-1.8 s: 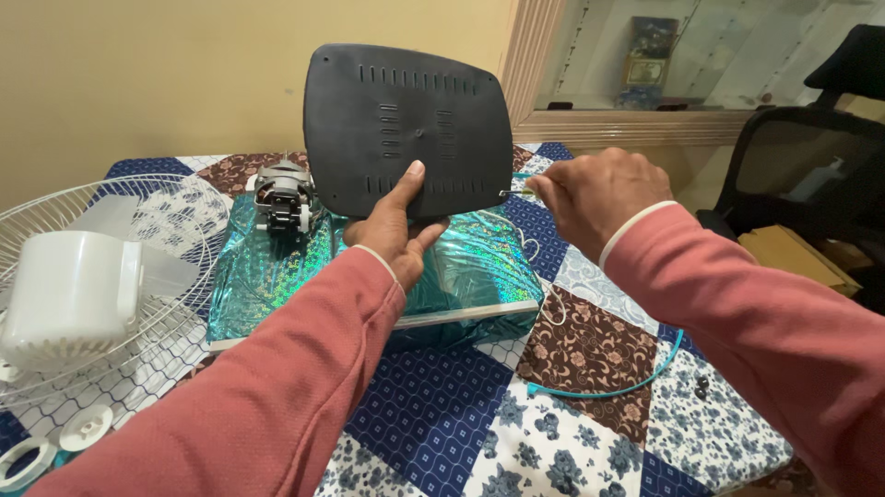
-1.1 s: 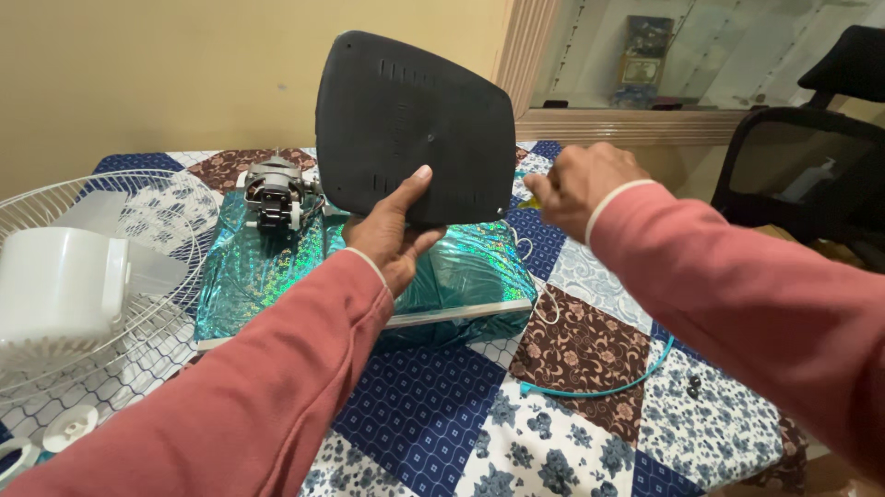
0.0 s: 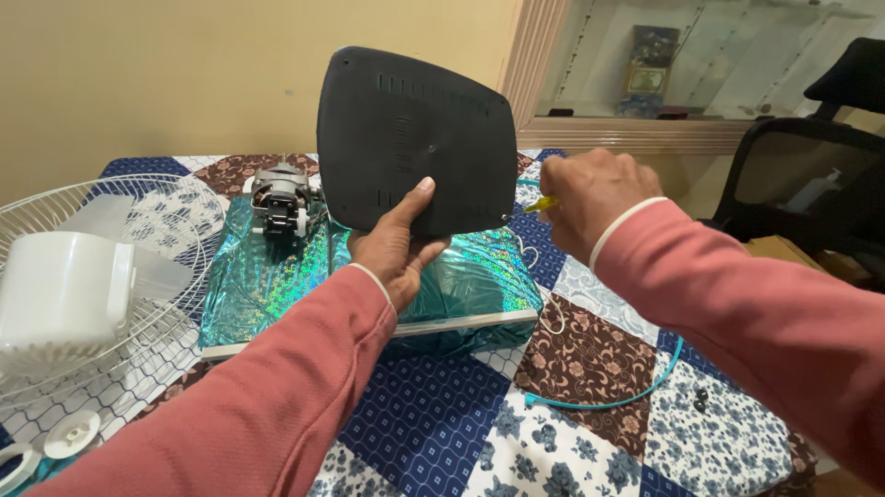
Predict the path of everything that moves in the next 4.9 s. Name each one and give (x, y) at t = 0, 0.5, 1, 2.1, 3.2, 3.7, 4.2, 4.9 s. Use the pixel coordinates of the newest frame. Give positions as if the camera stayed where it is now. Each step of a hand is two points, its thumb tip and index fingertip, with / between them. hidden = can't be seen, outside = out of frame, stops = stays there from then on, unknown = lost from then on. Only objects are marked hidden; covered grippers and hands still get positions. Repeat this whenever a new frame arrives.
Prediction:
yellow-handled screwdriver: (545, 203) (554, 211) (532, 216) (532, 218) (532, 216) (524, 216) (528, 225) (525, 217)
left hand: (427, 187)/(407, 193) (426, 191)/(405, 199) (424, 186)/(404, 196) (420, 190)/(388, 200) (414, 189)/(390, 203) (411, 184)/(401, 195) stops
right hand: (549, 217)/(556, 196) (520, 221)/(563, 201) (528, 206)/(576, 237) (524, 202)/(560, 229) (536, 228)/(558, 211) (516, 218)/(561, 235) (528, 208)/(548, 242) (512, 226)/(543, 218)

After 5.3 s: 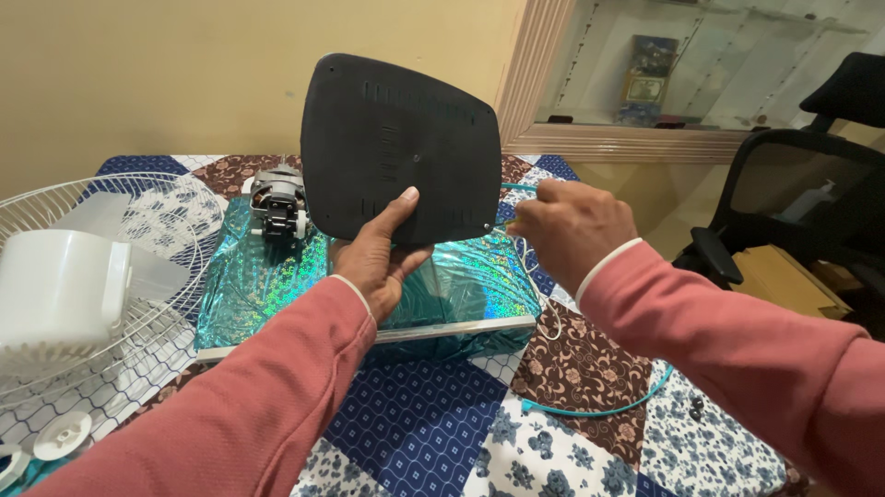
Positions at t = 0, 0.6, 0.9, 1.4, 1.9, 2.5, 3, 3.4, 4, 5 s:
black fan base with teal rim: (401, 152) (402, 155) (400, 153) (400, 151) (391, 160) (412, 200) (416, 225) (421, 245) stops
yellow-handled screwdriver: (513, 225) (510, 229) (512, 227) (515, 231) (532, 249) (517, 286) (498, 292) stops
small black rubber foot: (696, 414) (696, 414) (696, 414) (696, 414) (696, 414) hidden hidden hidden hidden (745, 416)
left hand: (411, 198)/(392, 211) (410, 200)/(404, 202) (409, 198)/(405, 204) (409, 196)/(405, 206) (404, 198)/(396, 206) (407, 241)/(393, 251) (411, 266)/(386, 277) (412, 279)/(384, 303) (396, 299)/(386, 333) (570, 378)/(561, 387)
right hand: (509, 227)/(524, 224) (506, 227)/(523, 229) (511, 213)/(535, 237) (515, 212)/(527, 243) (557, 249)/(543, 271) (527, 304)/(518, 281) (524, 303)/(523, 276) (551, 316)/(543, 304) (677, 418)/(667, 409) (693, 415)/(688, 405)

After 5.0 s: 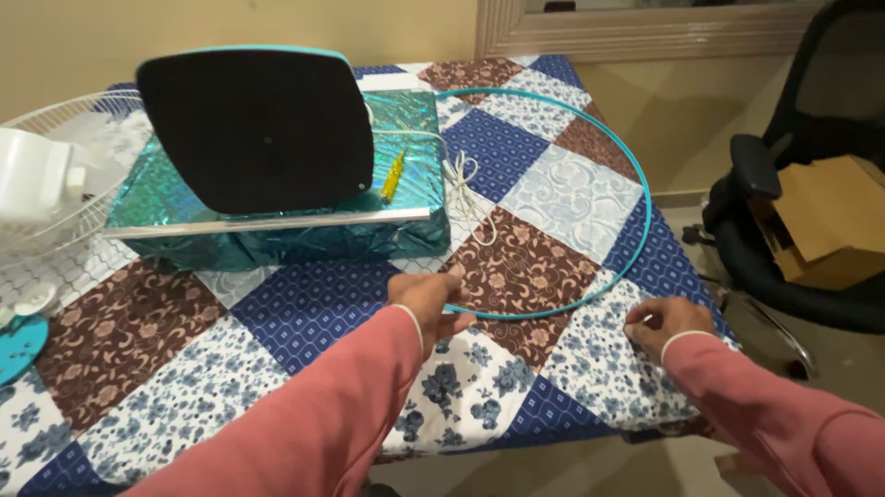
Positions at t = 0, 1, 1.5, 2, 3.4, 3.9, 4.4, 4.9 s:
black fan base with teal rim: (263, 131) (263, 131) (263, 131) (263, 131) (258, 96) (256, 93) (248, 88) (234, 82)
small black rubber foot: (647, 320) (447, 226) (109, 150) (49, 168) outside outside outside outside
left hand: (461, 273)/(457, 283) (440, 231)/(455, 226) (237, 172)/(263, 180) (189, 188)/(219, 199) (177, 32)/(217, 69) (177, 27)/(217, 68) (172, 20)/(220, 74) (148, 1)/(189, 20)
right hand: (631, 330)/(632, 320) (489, 221)/(483, 220) (291, 167)/(291, 167) (230, 188)/(244, 187) (195, 1)/outside (194, 7)/(198, 0) outside outside

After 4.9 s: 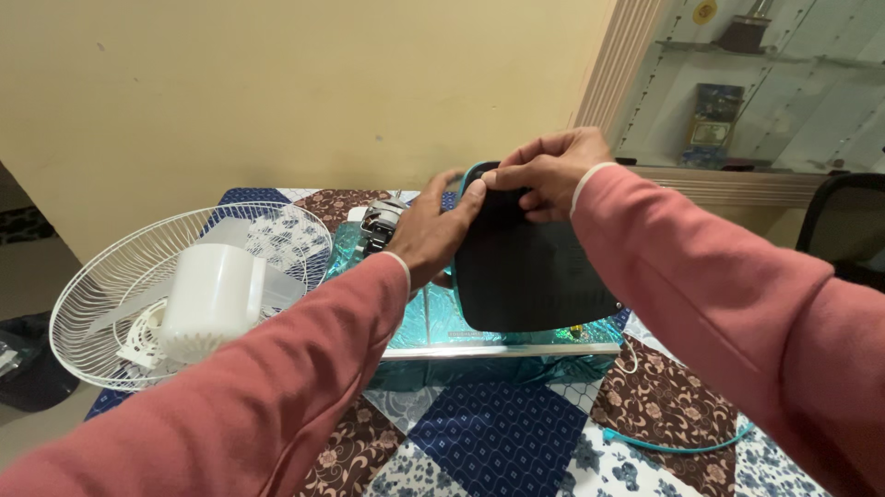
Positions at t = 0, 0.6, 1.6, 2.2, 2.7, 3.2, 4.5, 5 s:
yellow-handled screwdriver: (575, 330) (575, 330) (621, 279) (636, 203) (544, 194) (536, 188) (527, 162) (525, 157)
left hand: (482, 183)/(465, 185) (477, 183)/(463, 190) (462, 183)/(454, 191) (472, 177)/(467, 166) (476, 178)/(471, 169) (475, 178)/(470, 167) (480, 179)/(468, 168) (485, 179)/(472, 165)
right hand: (491, 174)/(507, 171) (538, 168)/(534, 163) (633, 274)/(635, 265) (660, 215)/(656, 219) (547, 190)/(540, 190) (535, 188)/(532, 182) (508, 161)/(546, 163) (507, 161)/(527, 143)

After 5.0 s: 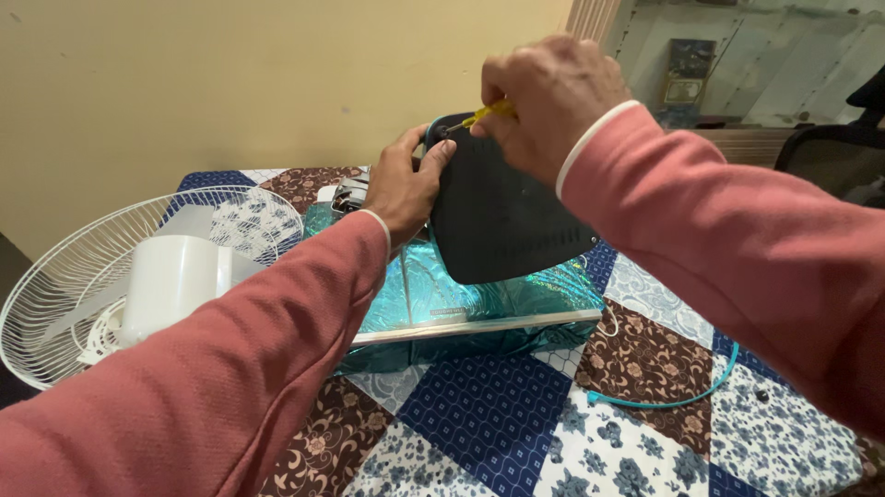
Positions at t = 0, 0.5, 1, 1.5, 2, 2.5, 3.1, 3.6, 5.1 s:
yellow-handled screwdriver: (491, 112) (505, 111) (483, 134) (488, 129) (476, 132) (473, 132) (472, 138) (480, 135) (486, 133)
right hand: (474, 119)/(494, 99) (472, 128)/(514, 97) (487, 115)/(533, 133) (486, 135)/(513, 128) (481, 125)/(524, 149) (499, 138)/(513, 124) (484, 138)/(519, 167) (486, 143)/(510, 141) (496, 147)/(516, 147)

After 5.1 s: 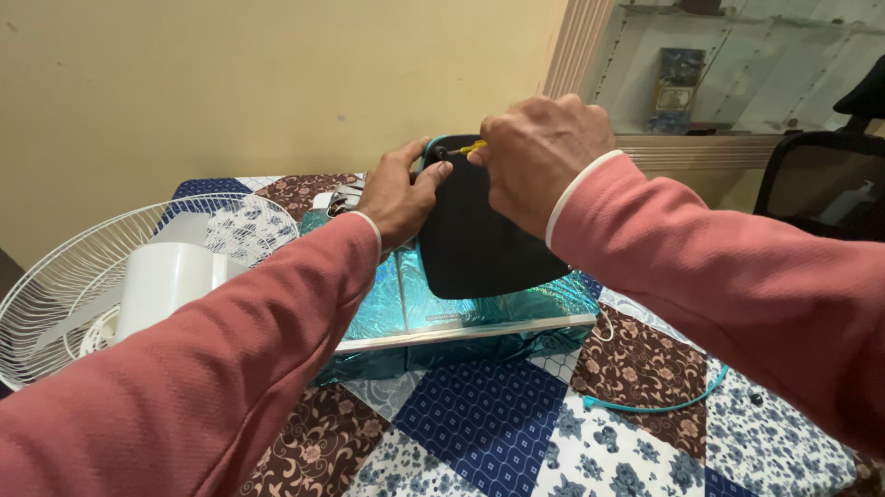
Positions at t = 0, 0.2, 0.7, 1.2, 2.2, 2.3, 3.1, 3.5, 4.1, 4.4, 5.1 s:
yellow-handled screwdriver: (474, 146) (467, 154) (487, 164) (483, 155) (475, 162) (471, 156) (465, 138) (471, 155) (469, 143) (458, 144) (502, 171)
right hand: (484, 160)/(504, 160) (473, 155)/(511, 166) (485, 143)/(495, 169) (480, 161)/(502, 163) (482, 146)/(485, 179) (481, 148)/(496, 184) (477, 139)/(504, 148) (480, 138)/(485, 181) (474, 156)/(497, 156) (461, 140)/(490, 155) (517, 162)/(501, 196)

